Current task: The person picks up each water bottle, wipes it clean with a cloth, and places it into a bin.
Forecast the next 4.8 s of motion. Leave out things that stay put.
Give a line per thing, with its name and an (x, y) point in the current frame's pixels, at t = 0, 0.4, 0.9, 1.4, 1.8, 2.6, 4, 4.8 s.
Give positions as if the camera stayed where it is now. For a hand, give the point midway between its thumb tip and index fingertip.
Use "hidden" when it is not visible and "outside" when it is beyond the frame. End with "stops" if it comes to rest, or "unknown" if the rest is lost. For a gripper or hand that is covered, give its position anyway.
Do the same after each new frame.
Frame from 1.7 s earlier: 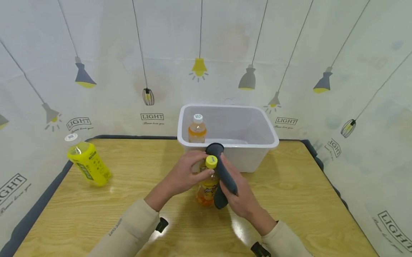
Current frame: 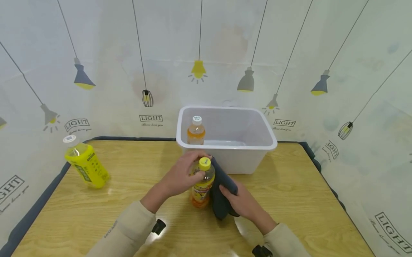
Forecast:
dark grey cloth: (221, 190) (222, 181) (223, 178) (221, 179) (219, 190) (220, 190) (219, 183) (217, 198)
right hand: (218, 178) (219, 171) (220, 165) (220, 169) (216, 184) (218, 183) (217, 177) (214, 188)

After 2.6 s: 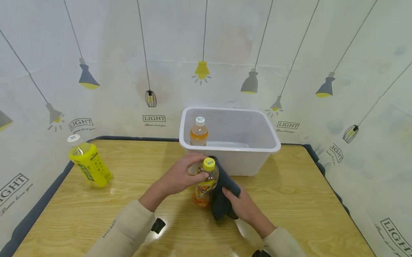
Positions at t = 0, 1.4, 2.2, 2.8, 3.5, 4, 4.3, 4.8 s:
dark grey cloth: (223, 191) (221, 184) (219, 199) (223, 182) (220, 188) (220, 198) (225, 190) (228, 187)
right hand: (220, 184) (220, 179) (216, 190) (221, 170) (217, 182) (218, 184) (224, 178) (228, 174)

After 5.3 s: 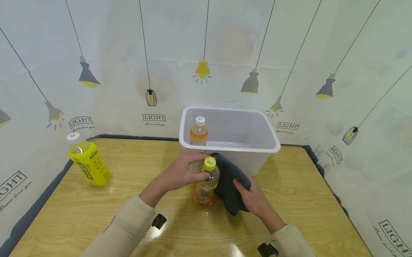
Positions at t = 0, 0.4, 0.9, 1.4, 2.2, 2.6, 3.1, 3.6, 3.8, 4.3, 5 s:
dark grey cloth: (230, 183) (228, 184) (226, 180) (224, 180) (223, 198) (222, 199) (226, 182) (224, 180) (224, 182) (222, 200) (225, 192)
right hand: (232, 170) (228, 173) (223, 169) (224, 172) (221, 186) (217, 181) (223, 166) (222, 167) (222, 170) (217, 183) (224, 177)

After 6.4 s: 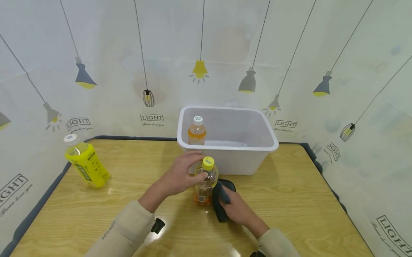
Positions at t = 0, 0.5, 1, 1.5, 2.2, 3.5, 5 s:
dark grey cloth: (221, 198) (223, 191) (225, 180) (225, 180) (228, 178) (220, 197) (222, 178)
right hand: (217, 186) (220, 178) (224, 168) (225, 168) (228, 164) (216, 184) (220, 169)

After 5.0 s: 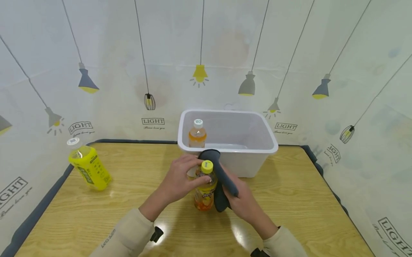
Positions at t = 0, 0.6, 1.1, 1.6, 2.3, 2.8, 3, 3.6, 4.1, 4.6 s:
dark grey cloth: (222, 180) (222, 199) (222, 200) (224, 182) (221, 201) (221, 200) (223, 197) (226, 193) (224, 196) (224, 199)
right hand: (220, 171) (215, 189) (215, 187) (221, 170) (216, 186) (217, 185) (220, 180) (224, 178) (221, 182) (220, 181)

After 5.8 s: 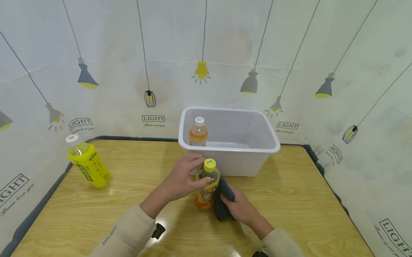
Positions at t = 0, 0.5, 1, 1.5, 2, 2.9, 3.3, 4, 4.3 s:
dark grey cloth: (223, 199) (223, 200) (226, 181) (223, 191) (223, 199) (230, 181) (227, 183) (224, 199) (225, 202)
right hand: (218, 186) (218, 182) (222, 167) (219, 182) (218, 187) (228, 167) (224, 175) (219, 188) (221, 186)

